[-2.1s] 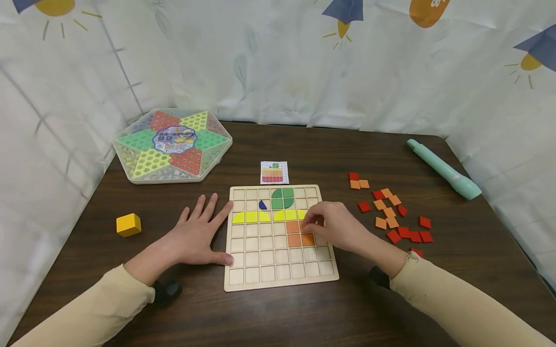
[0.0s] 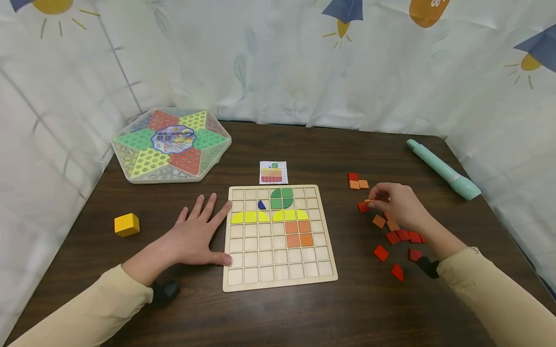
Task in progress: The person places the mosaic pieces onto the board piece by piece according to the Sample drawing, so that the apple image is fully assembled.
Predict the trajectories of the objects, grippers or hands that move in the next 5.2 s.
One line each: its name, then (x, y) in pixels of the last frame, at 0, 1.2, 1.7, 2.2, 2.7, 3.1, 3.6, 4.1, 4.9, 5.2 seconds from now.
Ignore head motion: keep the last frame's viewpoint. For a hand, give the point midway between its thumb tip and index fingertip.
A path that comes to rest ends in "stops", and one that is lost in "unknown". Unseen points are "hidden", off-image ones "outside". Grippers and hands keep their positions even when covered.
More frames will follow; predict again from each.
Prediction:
orange square tile: (369, 201) (278, 229) stops
orange square tile: (379, 222) (379, 222) (379, 222) (379, 222) (379, 222) (378, 221) (377, 223) (347, 222) (281, 239) (279, 241)
right hand: (362, 206) (271, 228) (270, 229) (306, 211) (368, 214) (373, 224) (372, 225) (343, 225) (276, 240) (272, 242)

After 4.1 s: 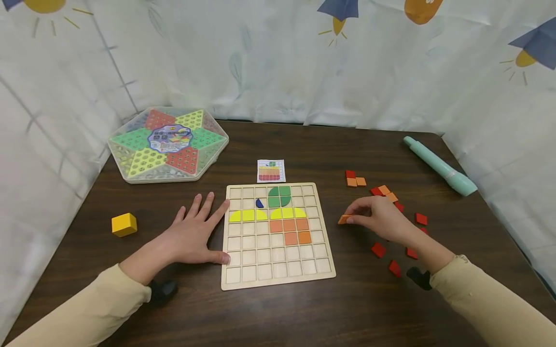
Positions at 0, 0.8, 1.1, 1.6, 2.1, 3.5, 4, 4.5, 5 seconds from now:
orange square tile: (344, 220) (279, 237) stops
orange square tile: (361, 181) (361, 181) (361, 181) (361, 181) (361, 181) (364, 190) (334, 192) (290, 206) (262, 226)
right hand: (341, 222) (274, 238) (270, 240) (269, 242) (290, 219) (356, 192) (331, 195) (285, 208) (255, 229)

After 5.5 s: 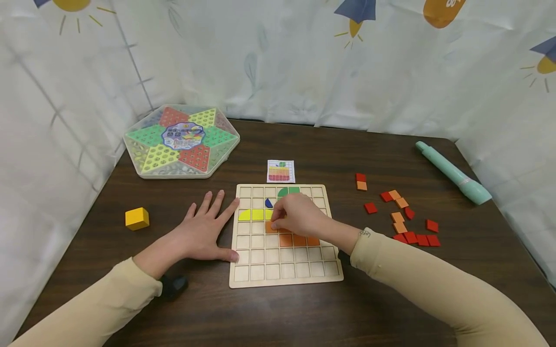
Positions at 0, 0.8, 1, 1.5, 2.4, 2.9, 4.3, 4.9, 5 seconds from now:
orange square tile: (361, 185) (361, 185) hidden hidden (353, 190) (309, 205) (271, 242) stops
right hand: (263, 229) (304, 205) (338, 193) (358, 185) (346, 194) (304, 207) (265, 245) (302, 219) (315, 212)

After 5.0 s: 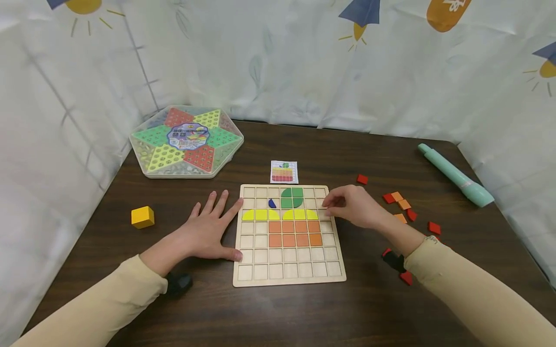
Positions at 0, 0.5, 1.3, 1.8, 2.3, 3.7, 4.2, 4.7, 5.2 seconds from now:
orange square tile: (397, 197) (398, 198) (399, 201) (399, 203) (347, 191) (261, 228) stops
right hand: (318, 213) (383, 193) (393, 202) (394, 205) (340, 196) (254, 230) (256, 231) (296, 212) (388, 211)

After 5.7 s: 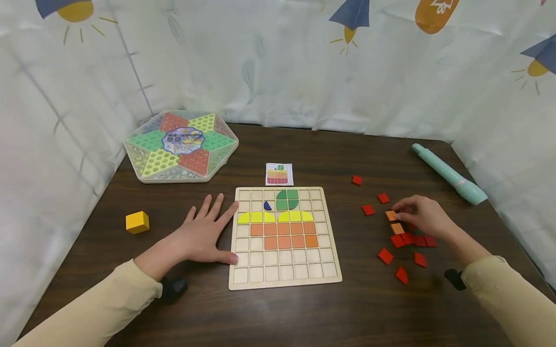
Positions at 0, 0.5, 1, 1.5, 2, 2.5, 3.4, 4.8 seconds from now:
orange square tile: (392, 216) (390, 215) (393, 215) (349, 212) (284, 230) (257, 242) stops
right hand: (388, 215) (387, 217) (387, 218) (345, 216) (278, 231) (249, 245) (261, 236) (402, 212)

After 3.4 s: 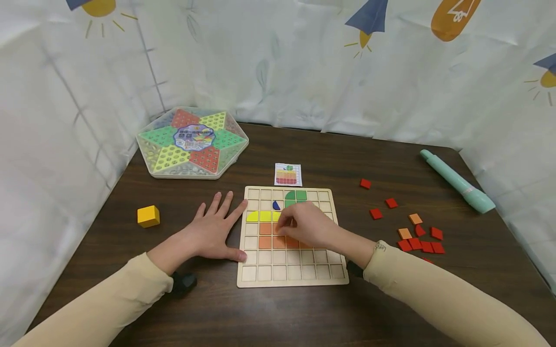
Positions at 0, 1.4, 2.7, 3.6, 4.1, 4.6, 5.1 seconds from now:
orange square tile: (415, 219) (414, 217) (282, 224) (251, 230) stops
right hand: (270, 235) (410, 217) (277, 225) (243, 229) (243, 229) (275, 213) (366, 213)

